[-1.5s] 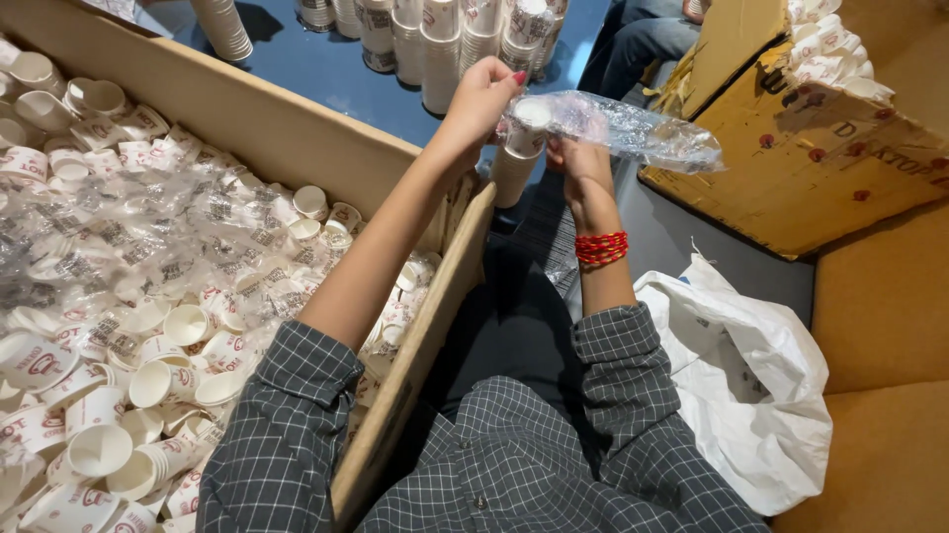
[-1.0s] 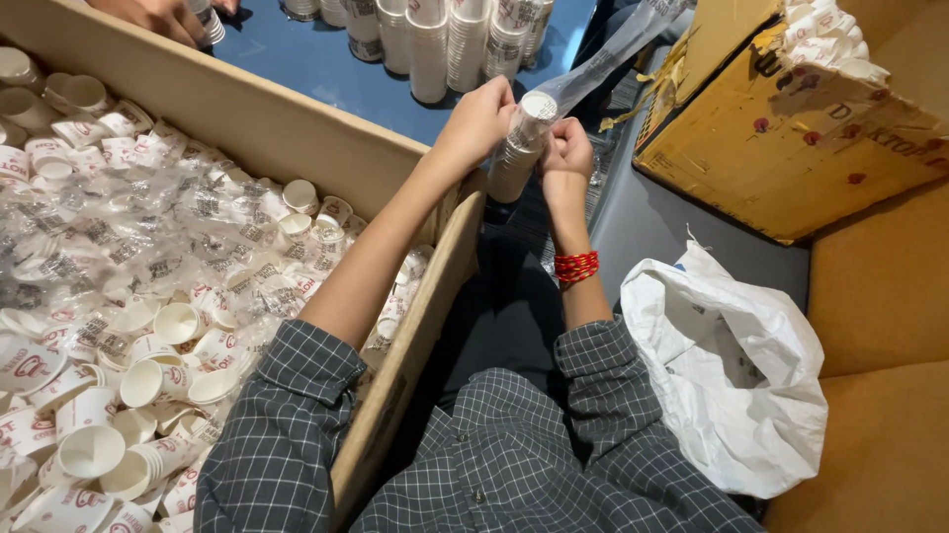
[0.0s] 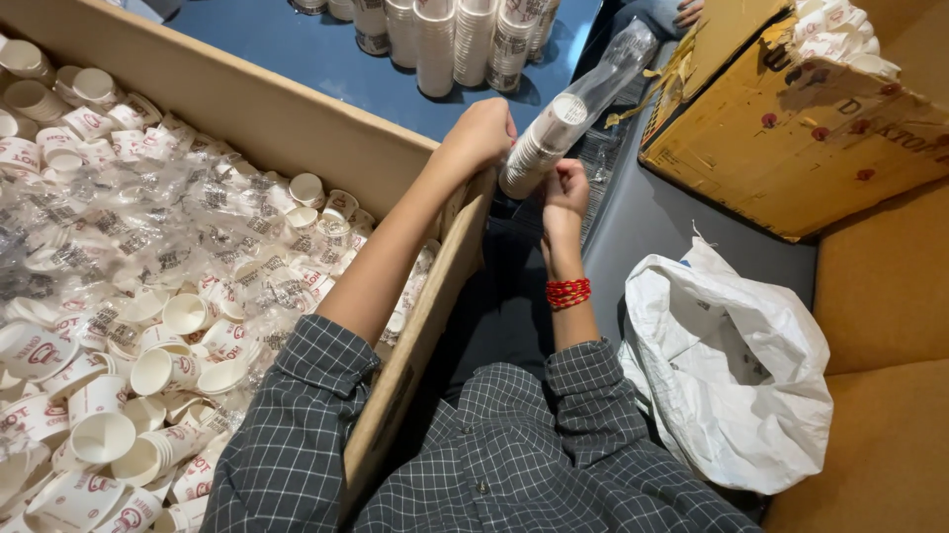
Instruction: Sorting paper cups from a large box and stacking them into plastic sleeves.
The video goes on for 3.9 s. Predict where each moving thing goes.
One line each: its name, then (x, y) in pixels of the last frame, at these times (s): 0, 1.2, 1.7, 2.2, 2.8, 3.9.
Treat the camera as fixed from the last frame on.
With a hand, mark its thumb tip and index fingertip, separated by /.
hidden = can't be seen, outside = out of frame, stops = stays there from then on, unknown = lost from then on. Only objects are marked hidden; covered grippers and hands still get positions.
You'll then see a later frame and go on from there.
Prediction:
tall stack of paper cups in a clear sleeve: (541, 145) (536, 139) (567, 278) (589, 217) (535, 232) (605, 281)
left hand: (517, 140)/(507, 125) (542, 124)/(540, 105) (556, 179)/(558, 177) (570, 221)/(555, 145) (572, 245)/(563, 142) (561, 236)/(556, 222)
right hand: (551, 161)/(546, 166) (588, 151)/(554, 132) (631, 197)/(609, 204) (608, 191)/(608, 190) (702, 192)/(701, 192) (590, 155)/(575, 172)

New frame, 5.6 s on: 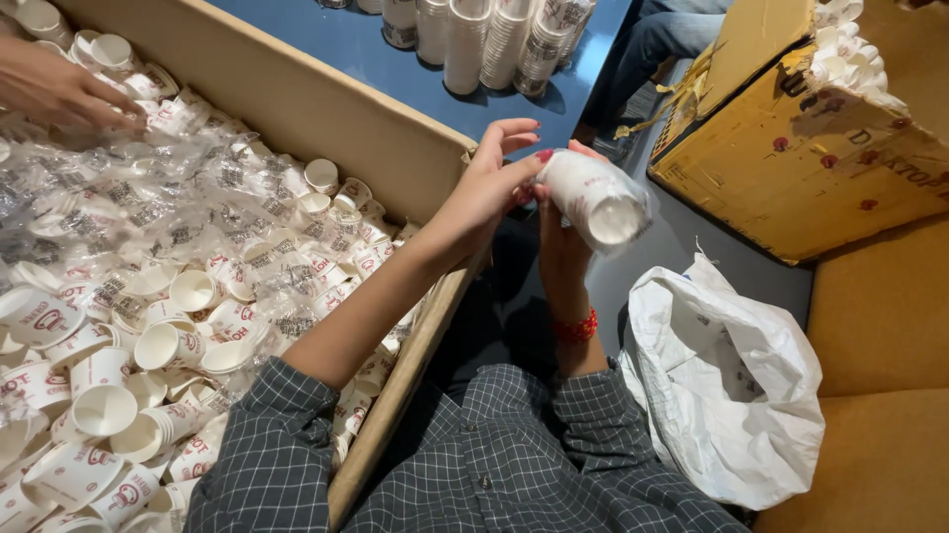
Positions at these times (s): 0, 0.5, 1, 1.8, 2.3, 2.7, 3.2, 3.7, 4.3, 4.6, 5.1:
tall stack of paper cups in a clear sleeve: (593, 197) (559, 124) (569, 60) (582, 50) stops
short stack of white paper cups: hidden hidden hidden hidden hidden hidden hidden hidden hidden (287, 177) (422, 207)
left hand: (549, 160)/(543, 135) (569, 190)/(574, 188) (558, 288)/(558, 264) (366, 214)/(362, 190) (298, 206)/(286, 174) (186, 223)/(132, 275) (393, 252)/(404, 239) (383, 296)/(404, 299) (365, 257)/(373, 226) (293, 197)/(280, 132) (437, 227)/(416, 141)
right hand: (540, 183)/(575, 149) (518, 188)/(522, 170) (537, 103)/(577, 89) (534, 225)/(525, 232) (522, 243)/(516, 239) (517, 241)/(512, 237) (514, 251)/(510, 245) (514, 255)/(509, 251) (515, 252)/(512, 251) (544, 236)/(541, 235) (434, 258)/(465, 153)

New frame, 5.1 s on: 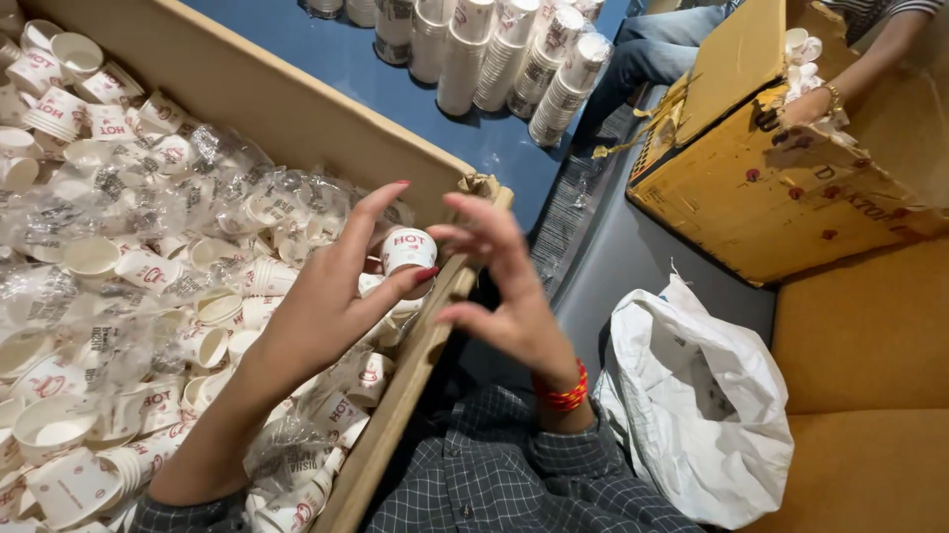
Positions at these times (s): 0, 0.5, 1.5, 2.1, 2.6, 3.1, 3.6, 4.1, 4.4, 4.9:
short stack of white paper cups: (408, 253) (409, 274) (425, 285) (426, 287) (431, 287) (463, 282) (491, 281) (471, 282) (456, 285) (539, 304)
white paper cup with red print: hidden hidden hidden hidden (348, 278) (403, 228) (441, 227) (350, 184) (450, 282) hidden
white paper cup with red print: hidden hidden hidden hidden hidden hidden (439, 273) (395, 235) (411, 242) (446, 257)
left hand: (423, 275)/(403, 184) (395, 304)/(395, 275) (365, 242)/(369, 224) (376, 341)/(391, 316) (346, 316)/(360, 293) (379, 246)/(410, 224) (427, 245)/(450, 231) (341, 216)/(355, 192) (443, 307)/(452, 280) (419, 277)/(441, 265)
right hand: (422, 312)/(458, 206) (402, 298)/(392, 258) (398, 306)/(417, 256) (396, 313)/(418, 264) (399, 313)/(418, 268) (411, 312)/(471, 251) (446, 297)/(526, 261) (452, 299)/(517, 255) (422, 317)/(444, 250) (504, 329)/(557, 271)

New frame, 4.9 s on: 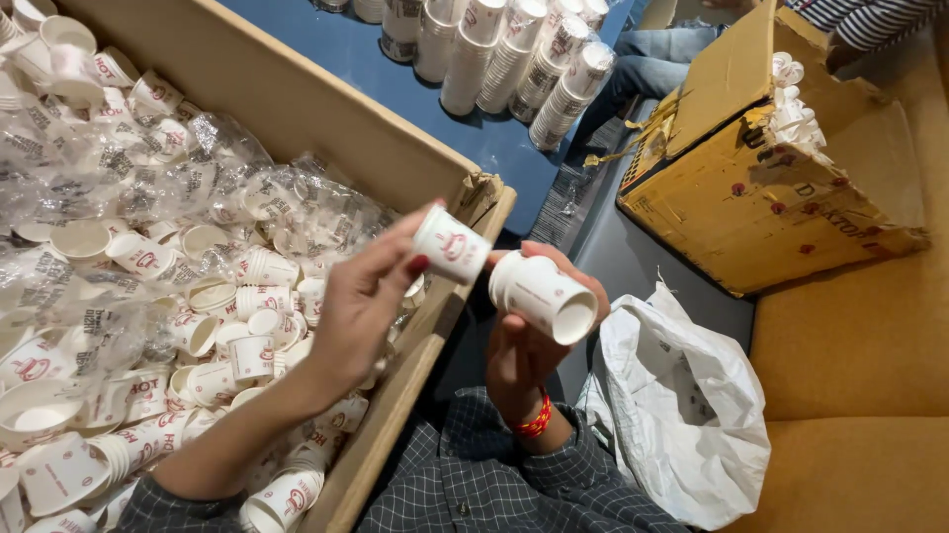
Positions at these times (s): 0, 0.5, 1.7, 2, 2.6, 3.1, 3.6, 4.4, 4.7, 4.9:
short stack of white paper cups: (540, 295) (478, 306) (471, 264) (473, 263) (459, 279) (452, 288) (443, 296) stops
white paper cup with red print: hidden hidden (362, 228) (344, 192) (412, 222) (417, 239) (433, 282) hidden hidden hidden
white paper cup with red print: hidden hidden hidden hidden (375, 238) (380, 273) (382, 301) hidden hidden hidden
left hand: (424, 262)/(445, 253) (442, 282)/(460, 283) (340, 237)/(361, 210) (316, 204)/(331, 184) (393, 242)/(384, 210) (416, 279)/(415, 192) (422, 316)/(447, 248) (402, 274)/(425, 239) (391, 263)/(433, 221) (433, 297)/(448, 263)
right hand: (506, 317)/(558, 265) (450, 323)/(516, 281) (446, 282)/(474, 247) (447, 282)/(477, 249) (448, 291)/(488, 238) (438, 304)/(460, 236) (425, 311)/(447, 238) (416, 307)/(437, 257) (422, 295)/(453, 231) (422, 300)/(444, 247)

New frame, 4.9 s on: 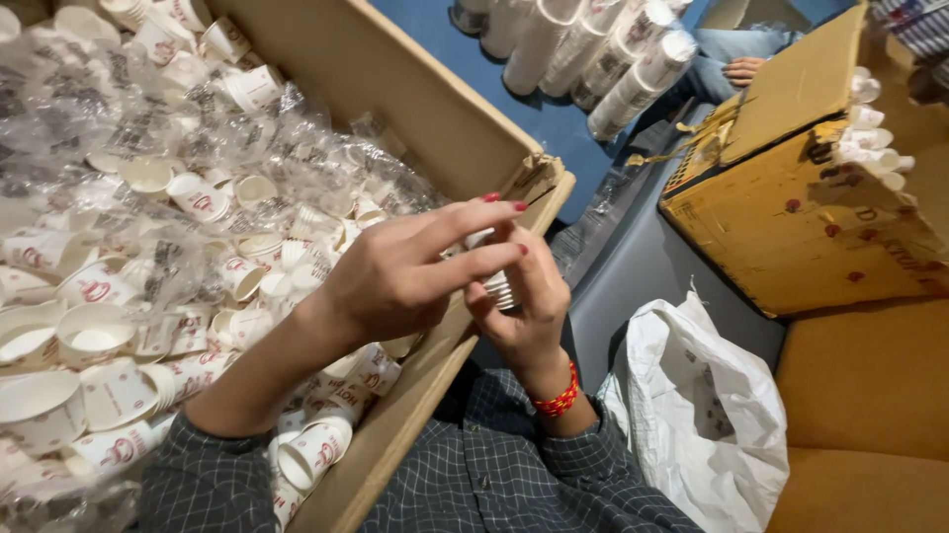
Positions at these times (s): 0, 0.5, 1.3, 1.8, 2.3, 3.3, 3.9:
short stack of white paper cups: (495, 271) (497, 258) (493, 263) (608, 312) (567, 297) (539, 267) (538, 265)
white paper cup with red print: hidden hidden (397, 120) (545, 276) hidden hidden hidden
left hand: (491, 274)/(513, 242) (438, 283)/(449, 266) (392, 136)/(400, 98) (520, 262)/(527, 275) (515, 272)/(517, 278) (416, 307)/(439, 285) (397, 330)/(417, 307)
right hand: (470, 276)/(502, 226) (472, 273)/(510, 217) (469, 278)/(503, 223) (606, 352)/(658, 307) (527, 308)/(597, 270) (501, 280)/(558, 241) (500, 276)/(558, 240)

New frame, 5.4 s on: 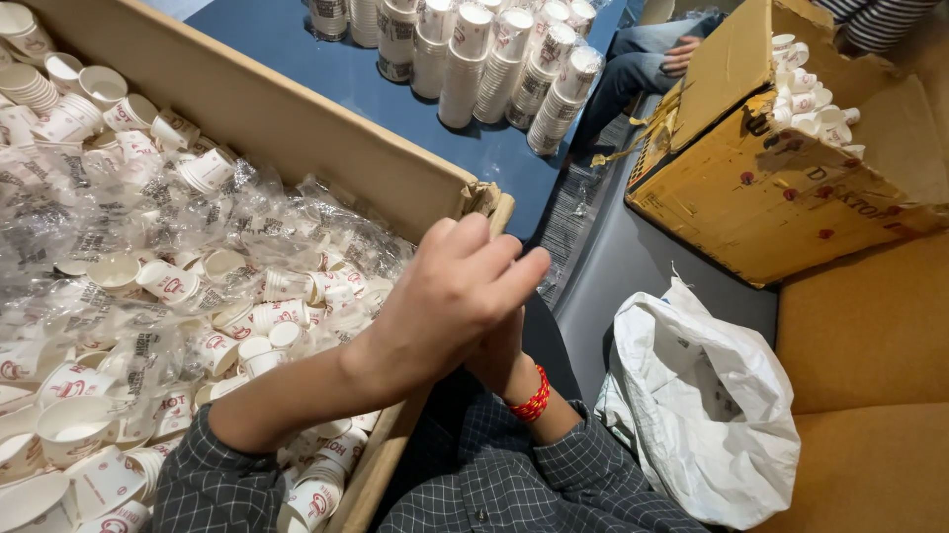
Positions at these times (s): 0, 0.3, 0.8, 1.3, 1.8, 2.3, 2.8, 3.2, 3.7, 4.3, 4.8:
small bunch of white paper cups: hidden hidden hidden hidden hidden hidden hidden hidden hidden (334, 220) (371, 302)
left hand: (532, 289)/(538, 263) (543, 293)/(556, 271) (447, 281)/(456, 249) (403, 365)/(426, 340) (377, 369)/(398, 320) (388, 373)/(394, 324) (398, 362)/(389, 329) (390, 357)/(378, 342) (394, 341)/(396, 332) (274, 171)/(354, 179) (335, 273)/(438, 231)
right hand: (440, 317)/(462, 279) (446, 316)/(460, 280) (450, 300)/(490, 251) (449, 300)/(489, 253) (444, 304)/(485, 253) (447, 301)/(485, 253) (448, 301)/(486, 254) (449, 302)/(486, 253) (449, 302)/(487, 251) (452, 302)/(489, 252) (465, 305)/(483, 246)

